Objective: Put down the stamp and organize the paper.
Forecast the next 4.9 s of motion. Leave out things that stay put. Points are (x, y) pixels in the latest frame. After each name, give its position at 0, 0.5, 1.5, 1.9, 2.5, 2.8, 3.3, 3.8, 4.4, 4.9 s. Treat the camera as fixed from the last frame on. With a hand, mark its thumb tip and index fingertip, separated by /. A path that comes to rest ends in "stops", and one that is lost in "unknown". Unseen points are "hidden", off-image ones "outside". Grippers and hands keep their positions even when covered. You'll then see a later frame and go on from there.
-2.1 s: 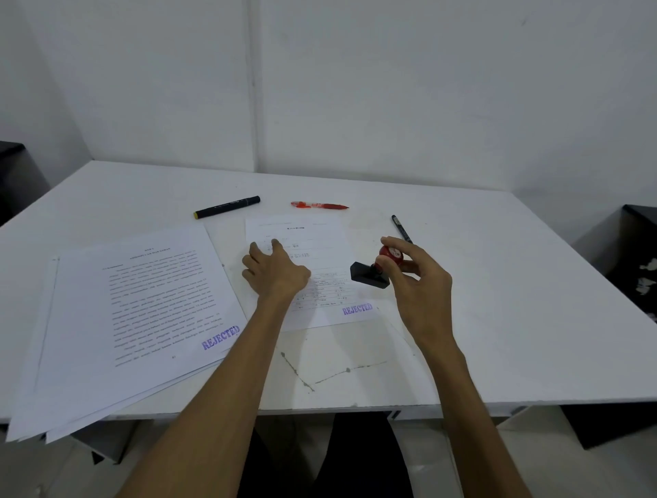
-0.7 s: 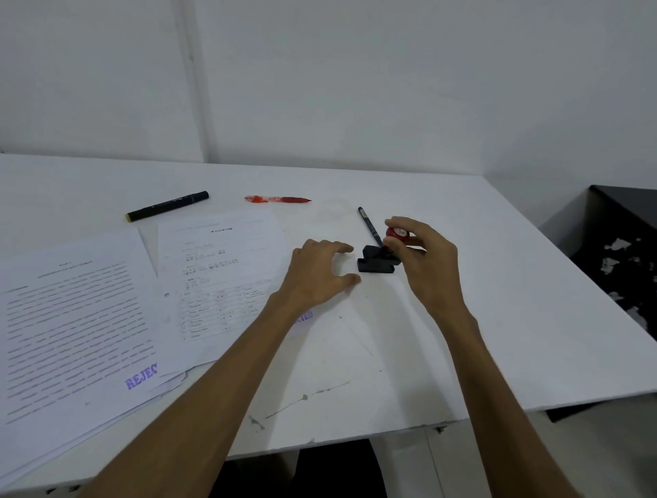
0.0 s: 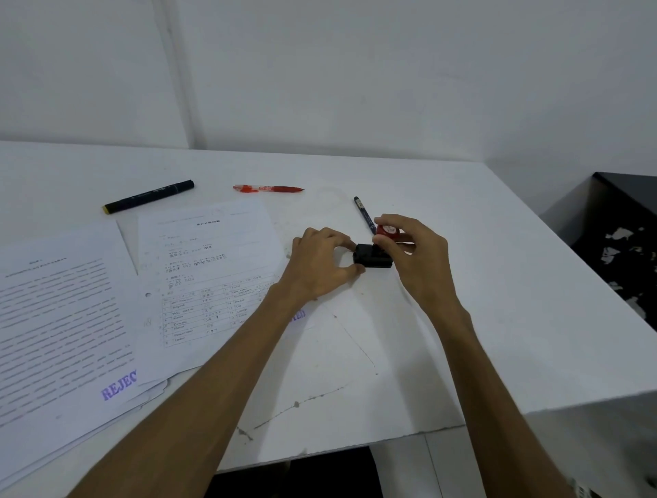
stack of stamped printed pages: (60, 344) (60, 344) (60, 344) (60, 344) (60, 344) (60, 344) (60, 344) (60, 344) (59, 340) outside
left hand: (363, 264)/(354, 245) (362, 264)/(354, 245) (361, 264)/(353, 246) (362, 263)/(353, 247) (362, 265)/(351, 244) (358, 262)/(350, 236) (192, 252)/(187, 233) outside outside outside
right hand: (379, 237)/(380, 219) (376, 239)/(376, 222) (379, 252)/(371, 223) (380, 253)/(372, 224) (376, 252)/(383, 209) (389, 222)/(403, 189) (207, 253)/(206, 225) (85, 313)/(87, 284) (89, 310)/(90, 281) (65, 286)/(90, 255)

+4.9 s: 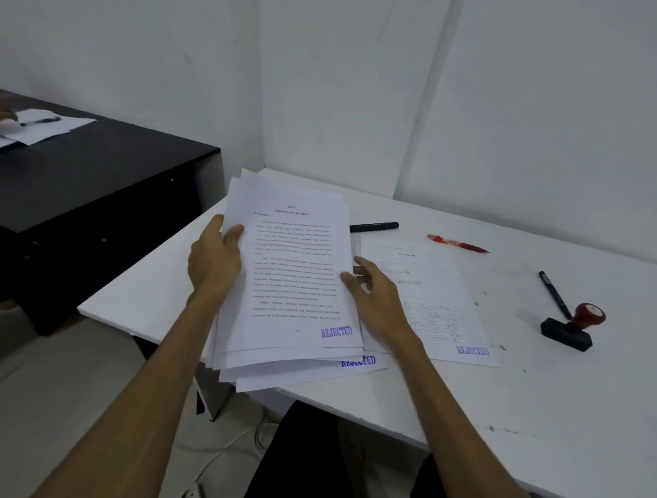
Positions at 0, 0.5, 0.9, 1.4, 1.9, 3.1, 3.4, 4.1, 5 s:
stack of stamped printed pages: (295, 275) (377, 293) (399, 310) (409, 313) (371, 293) (306, 315) (330, 316) (454, 239) (490, 237)
left hand: (238, 224)/(226, 218) (336, 260)/(327, 254) (371, 279)/(362, 271) (395, 276)/(376, 272) (339, 257)/(325, 255) (264, 282)/(253, 280) (285, 277)/(284, 277) (401, 193)/(398, 183) (455, 219)/(440, 200)
right hand: (346, 273)/(354, 258) (422, 274)/(432, 267) (432, 301)/(472, 292) (434, 306)/(454, 308) (409, 276)/(404, 276) (336, 304)/(350, 299) (364, 299)/(366, 291) (502, 243)/(510, 232) (536, 261)/(554, 249)

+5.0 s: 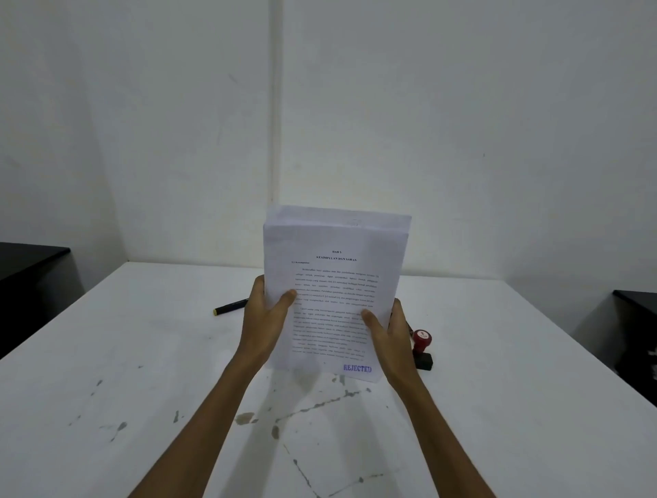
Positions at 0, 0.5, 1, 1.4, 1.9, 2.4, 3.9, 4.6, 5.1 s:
stack of stamped printed pages: (332, 295) (328, 309) (329, 301) (327, 301) (328, 301) (328, 303) (333, 374) stops
left hand: (293, 289)/(279, 274) (294, 294)/(276, 278) (282, 286)/(279, 281) (283, 289)/(276, 279) (281, 299)/(278, 286) (281, 310)/(276, 294) (293, 370)/(280, 371) (285, 364)/(274, 363) (286, 365)/(276, 367)
right hand: (363, 309)/(374, 296) (361, 302)/(371, 294) (367, 302)/(370, 298) (370, 301)/(372, 301) (366, 306)/(368, 307) (366, 315)/(368, 311) (370, 369)/(370, 369) (368, 366)/(376, 376) (371, 368)/(383, 378)

